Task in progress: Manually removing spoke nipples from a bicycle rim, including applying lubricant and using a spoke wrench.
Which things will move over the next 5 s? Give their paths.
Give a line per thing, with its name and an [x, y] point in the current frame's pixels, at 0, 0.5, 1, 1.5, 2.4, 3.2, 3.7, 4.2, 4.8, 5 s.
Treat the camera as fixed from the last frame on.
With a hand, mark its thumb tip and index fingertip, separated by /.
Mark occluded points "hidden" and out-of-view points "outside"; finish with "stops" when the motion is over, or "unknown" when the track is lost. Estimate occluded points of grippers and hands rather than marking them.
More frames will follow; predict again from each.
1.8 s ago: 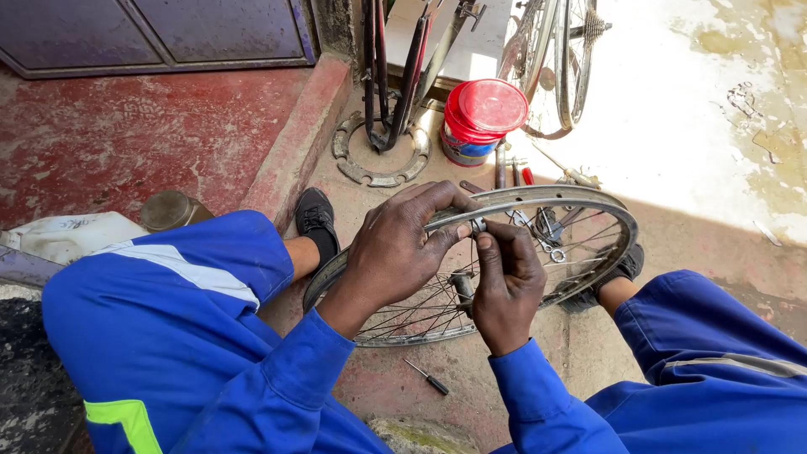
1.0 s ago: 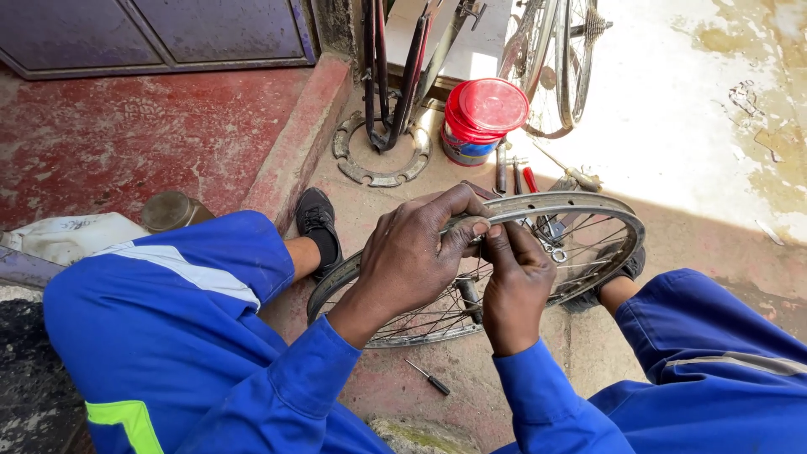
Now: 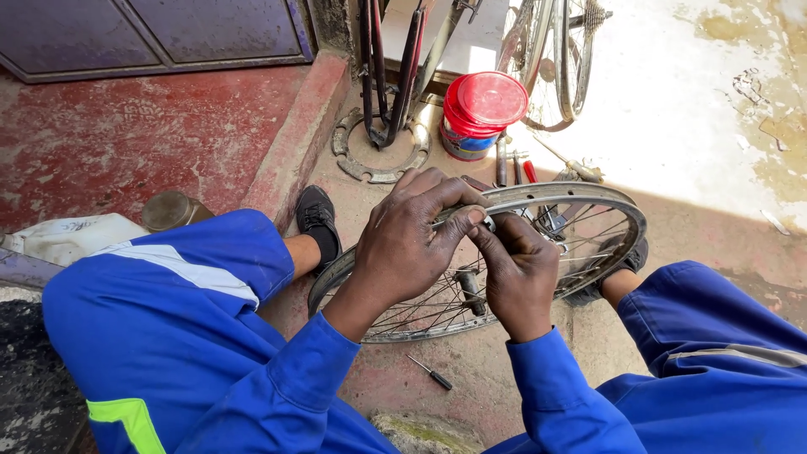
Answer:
right hand: [470, 229]/[477, 235] [493, 217]/[501, 215] [471, 226]/[503, 210] [509, 211]/[474, 240] [503, 209]/[493, 211] [504, 209]/[475, 234] [496, 216]/[473, 216] [477, 235]/[477, 209] [490, 219]/[463, 229] [477, 223]/[483, 211]

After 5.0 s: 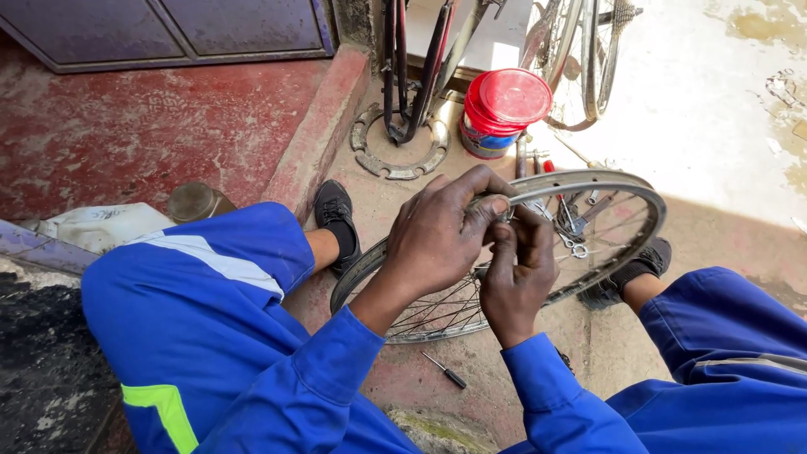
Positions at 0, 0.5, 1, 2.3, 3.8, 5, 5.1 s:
small silver spoke wrench: [507, 214] [519, 213] [531, 211] hidden hidden [506, 217] [503, 215]
left hand: [496, 204]/[506, 201] [500, 215]/[515, 215] [504, 207]/[518, 204] [485, 208]/[497, 202] [495, 215]/[499, 210] [496, 204]/[505, 198] [495, 201]/[502, 195]
right hand: [499, 221]/[505, 209] [503, 235]/[501, 226] [525, 215]/[507, 221] [505, 223]/[508, 206] [513, 213]/[496, 249] [513, 214]/[521, 207] [488, 224]/[511, 207]

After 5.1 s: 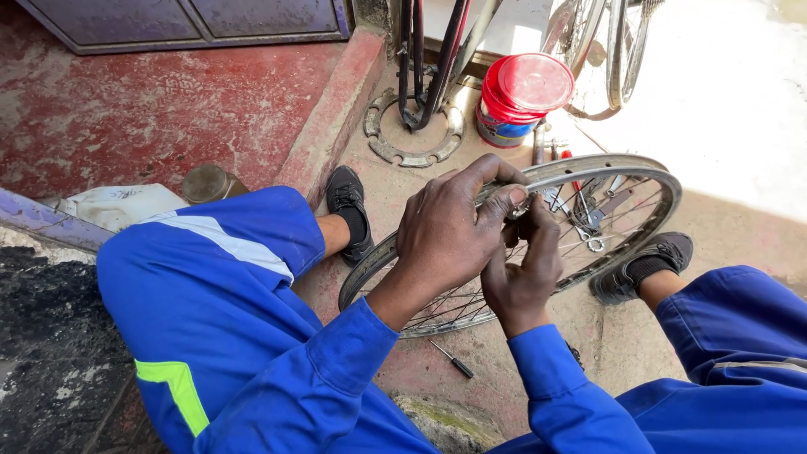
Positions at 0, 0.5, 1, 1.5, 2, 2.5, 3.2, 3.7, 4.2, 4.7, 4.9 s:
left hand: [513, 194]/[519, 188] [516, 198]/[521, 195] [513, 193]/[514, 189] [504, 194]/[511, 188] [510, 203]/[515, 198] [508, 202]/[515, 197] [512, 210]/[521, 207] [522, 212]/[520, 192] [531, 224]/[554, 164] [524, 214]/[519, 144] [503, 196]/[494, 134]
right hand: [503, 217]/[528, 201] [541, 197]/[517, 236] [515, 211]/[512, 201] [533, 201]/[534, 206] [514, 217]/[526, 200] [512, 211]/[523, 205] [517, 225]/[522, 204] [542, 206]/[520, 221] [537, 216]/[522, 215] [537, 213]/[526, 209] [547, 209]/[539, 205]

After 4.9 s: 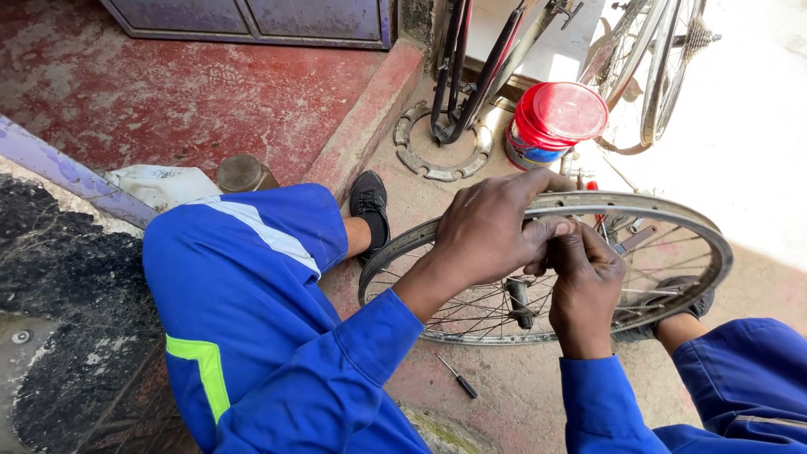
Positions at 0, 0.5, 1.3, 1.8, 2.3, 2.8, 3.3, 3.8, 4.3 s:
left hand: [553, 210]/[553, 148] [564, 220]/[555, 174] [556, 230]/[548, 205] [557, 226]/[549, 195] [549, 222]/[537, 199] [545, 222]/[531, 195] [556, 236]/[539, 207] [572, 229]/[547, 201] [577, 226]/[542, 210]
right hand: [591, 228]/[583, 223] [561, 238]/[560, 231] [573, 232]/[551, 232] [572, 232]/[543, 234] [553, 238]/[570, 227] [551, 240]/[559, 212] [571, 232]/[561, 229] [574, 239]/[541, 258] [543, 243]/[560, 230]

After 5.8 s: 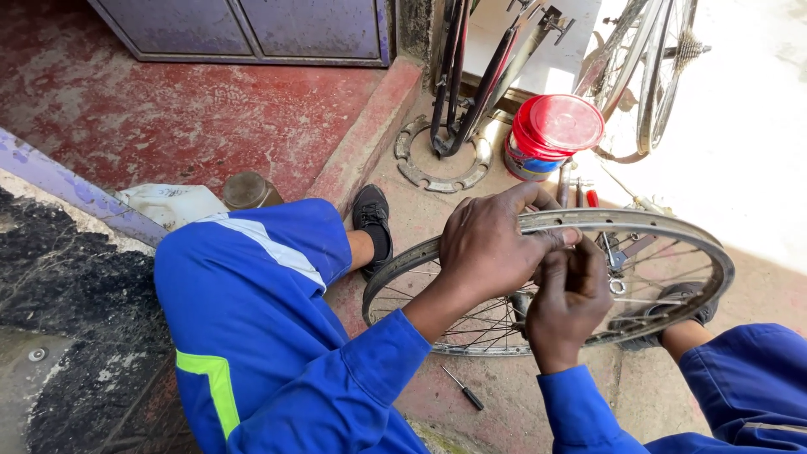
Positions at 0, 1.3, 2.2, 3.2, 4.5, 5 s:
silver spoked bicycle wheel without tire: [543, 284] [537, 281] [544, 284] [547, 284] [538, 284] [561, 273]
small silver spoke wrench: hidden hidden [562, 244] [558, 249] hidden [532, 281]
left hand: [565, 240]/[551, 222] [562, 231]/[545, 211] [564, 223]/[550, 218] [568, 219]/[555, 224] [552, 255]/[539, 231] [559, 277]/[542, 260]
right hand: [558, 242]/[558, 239] [540, 243]/[564, 232] [585, 235]/[550, 282] [577, 232]/[553, 261] [574, 239]/[546, 269] [655, 323]/[638, 312]

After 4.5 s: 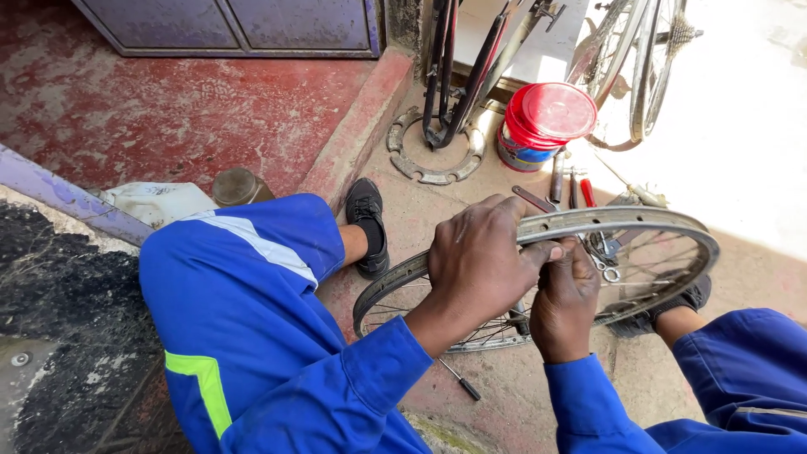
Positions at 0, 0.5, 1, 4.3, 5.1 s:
silver spoked bicycle wheel without tire: [532, 280] [554, 268] [564, 260] [565, 281] [557, 293]
yellow oil bottle with red cap: hidden hidden hidden [650, 377] [566, 331]
left hand: [545, 251]/[532, 226] [553, 273]/[534, 256] [555, 267]/[539, 255] [556, 289]/[551, 260] [575, 353]/[563, 272]
right hand: [567, 233]/[541, 264] [651, 316]/[634, 305] [650, 256]/[675, 294] [565, 410]/[634, 329] [524, 366]/[592, 326]

